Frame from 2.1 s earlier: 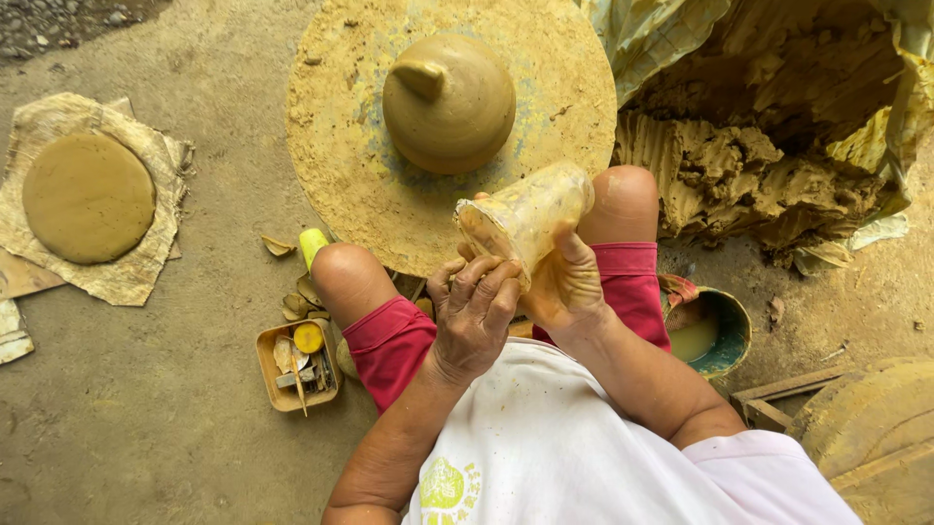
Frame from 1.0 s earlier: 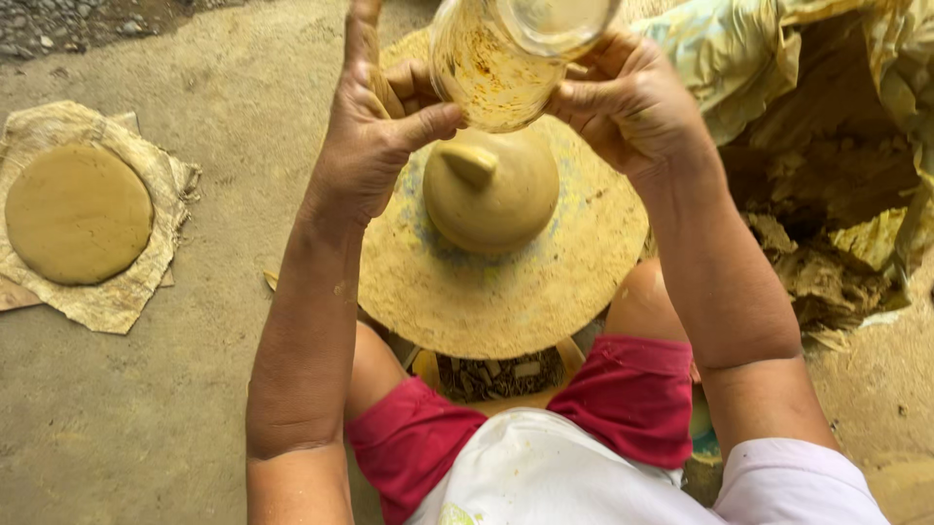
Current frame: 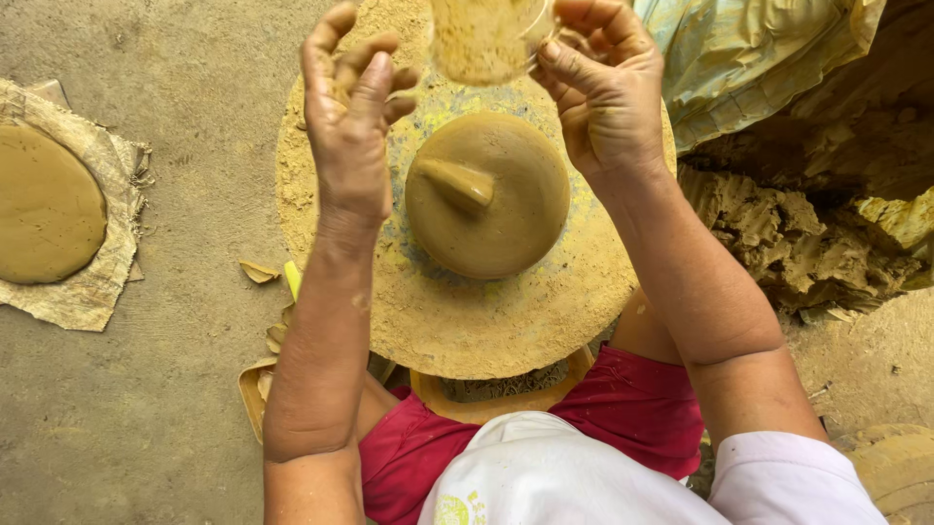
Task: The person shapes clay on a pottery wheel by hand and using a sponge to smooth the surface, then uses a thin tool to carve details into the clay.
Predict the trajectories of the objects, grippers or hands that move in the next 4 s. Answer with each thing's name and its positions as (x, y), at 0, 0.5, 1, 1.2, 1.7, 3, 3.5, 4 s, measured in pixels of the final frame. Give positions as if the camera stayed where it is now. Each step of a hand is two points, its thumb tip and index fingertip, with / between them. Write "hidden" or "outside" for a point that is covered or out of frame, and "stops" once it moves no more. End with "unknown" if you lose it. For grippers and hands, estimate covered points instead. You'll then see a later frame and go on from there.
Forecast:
clay-stained clear plastic cup: (487, 32) (365, 41) (233, 93) (326, 82) (551, 114) (524, 115) (523, 115) (494, 146)
rounded clay pot with stem: (487, 195) (487, 195) (488, 203) (482, 197) (509, 198) stops
left hand: (403, 63)/(362, 9) (304, 72)/(293, 88) (256, 147)/(207, 137) (341, 139)/(310, 134) (514, 141)/(489, 141) (486, 117)/(476, 110) (477, 107)/(470, 110) (443, 153)/(448, 125)
right hand: (542, 48)/(562, 9) (584, 59)/(577, 37) (534, 117)/(503, 107) (530, 121)/(521, 93) (549, 132)/(561, 91) (532, 109)/(527, 116) (544, 104)/(534, 129) (509, 136)/(503, 142)

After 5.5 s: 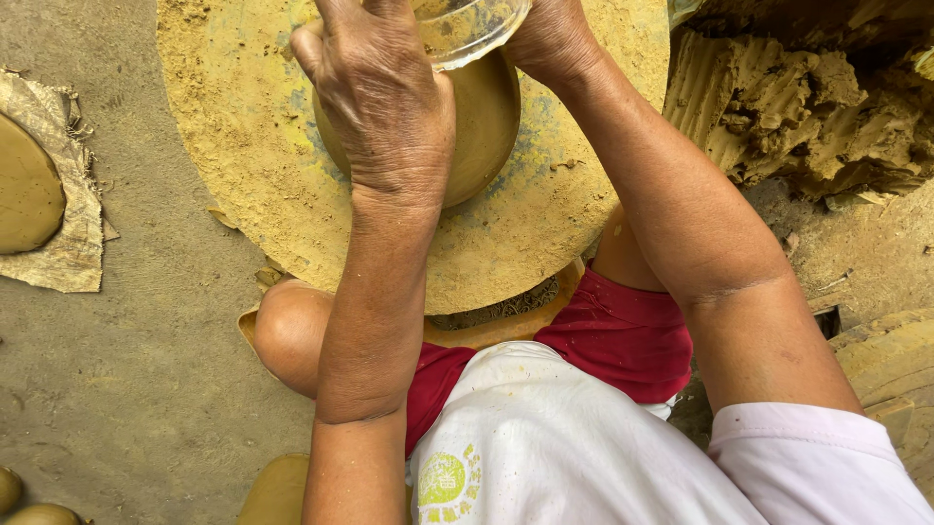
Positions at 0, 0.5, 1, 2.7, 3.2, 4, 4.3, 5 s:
clay-stained clear plastic cup: (470, 26) (438, 34) (465, 36) (108, 19) (60, 156) (116, 139) (127, 135) (127, 135)
yellow-green plastic cup: hidden hidden hidden hidden hidden (282, 194) (281, 209) (486, 369)
round pottery wheel: (413, 80) (413, 80) (413, 80) (413, 80) (413, 80) (445, 57) (454, 63) (314, 205)
rounded clay pot with stem: (464, 117) (464, 117) (464, 117) (464, 117) (464, 117) (485, 42) (498, 46) (320, 191)
left hand: (388, 61)/outside (322, 43)/(358, 28) (415, 89)/outside (189, 71)/(79, 25) (44, 162)/outside (313, 209)/(275, 216) (266, 225)/(262, 223) (423, 355)/(439, 352)

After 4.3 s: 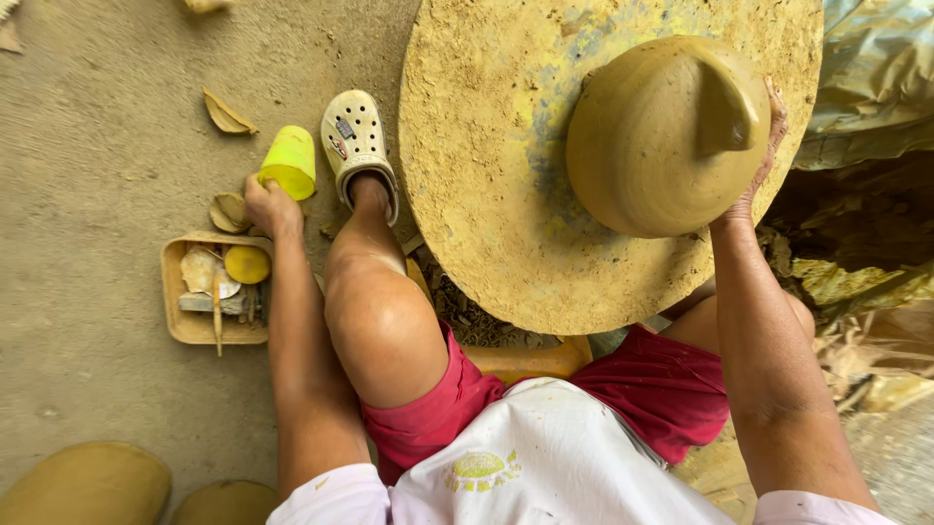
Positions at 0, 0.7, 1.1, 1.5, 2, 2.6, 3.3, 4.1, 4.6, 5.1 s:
yellow-green plastic cup: (289, 162) (602, 394) (776, 351) (848, 283) (803, 270) (815, 294) (838, 241) (873, 173) (833, 82) (810, 36)
round pottery wheel: (610, 128) (662, 192) (624, 154) (616, 152) (613, 144) (622, 149) (620, 130) (655, 121) (661, 105) (666, 94)
rounded clay pot with stem: (668, 137) (681, 184) (636, 148) (628, 151) (623, 145) (642, 146) (637, 126) (668, 146) (684, 133) (688, 123)
left hand: (268, 170)/(261, 166) (557, 361)/(566, 362) (551, 353)/(544, 304) (515, 352)/(517, 279) (519, 313)/(509, 249) (515, 366)/(529, 292) (544, 370)/(567, 301) outside (493, 57)/(473, 21) (489, 100)/(442, 71)
right hand: (706, 132)/(735, 104) (716, 442)/(692, 336) (764, 398)/(818, 343) (917, 334)/(920, 266) (877, 305)/(851, 257) (803, 336)/(873, 278) (911, 296)/(869, 217) (903, 184)/(878, 142) (879, 70)/(853, 44) (837, 18)/outside

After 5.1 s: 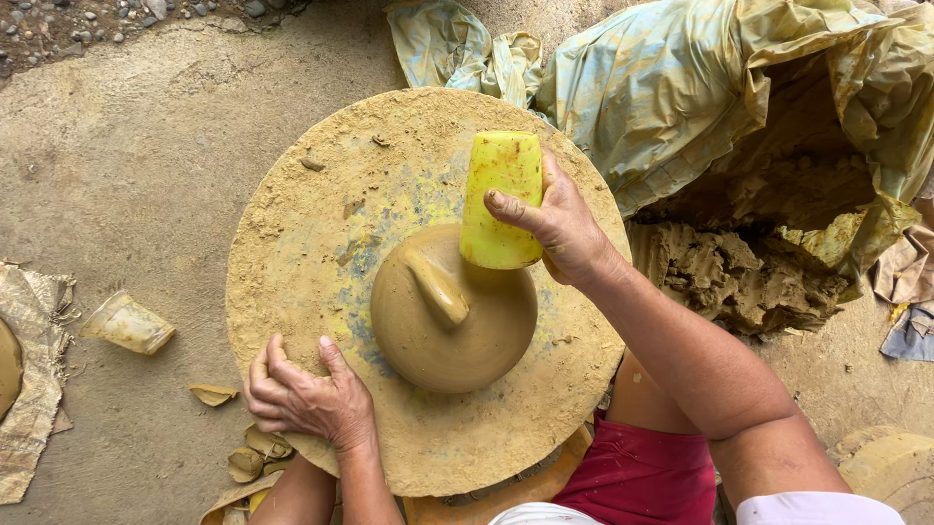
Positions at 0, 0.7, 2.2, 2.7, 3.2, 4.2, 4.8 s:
yellow-green plastic cup: (504, 200) (483, 216) (486, 229) (493, 228) (625, 176) (496, 446) (493, 459)
round pottery wheel: (428, 292) (427, 291) (427, 291) (427, 291) (427, 291) (426, 298) (406, 312)
left hand: (327, 336)/(278, 339) (355, 339)/(291, 342) (353, 339)/(291, 341) (354, 337)/(292, 342) (352, 339)/(293, 343) (381, 363)/(357, 348) (423, 400)/(398, 384)
right hand: (494, 199)/(499, 149) (448, 251)/(494, 145) (451, 270)/(499, 168) (455, 267)/(505, 165) (589, 208)/(677, 122) (462, 481)/(517, 452) (468, 499)/(511, 448)

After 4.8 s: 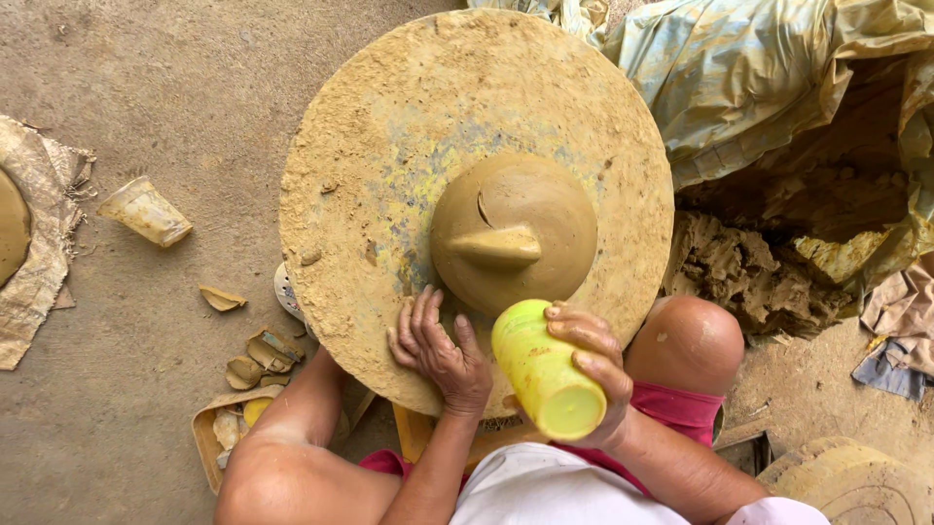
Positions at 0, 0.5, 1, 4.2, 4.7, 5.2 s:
yellow-green plastic cup: (547, 369) (603, 435) (691, 455) hidden (575, 304) (578, 295)
round pottery wheel: (476, 216) (486, 275) (475, 252) (476, 312) stops
rounded clay pot with stem: (514, 236) (519, 275) (508, 248) (504, 312) stops
left hand: (463, 312)/(439, 292) (536, 468)/(552, 391) (526, 393)/(506, 349) (456, 315)/(425, 290) stops
right hand: (506, 404)/(578, 358) (603, 482)/(628, 374) (683, 469)/(758, 432) unknown

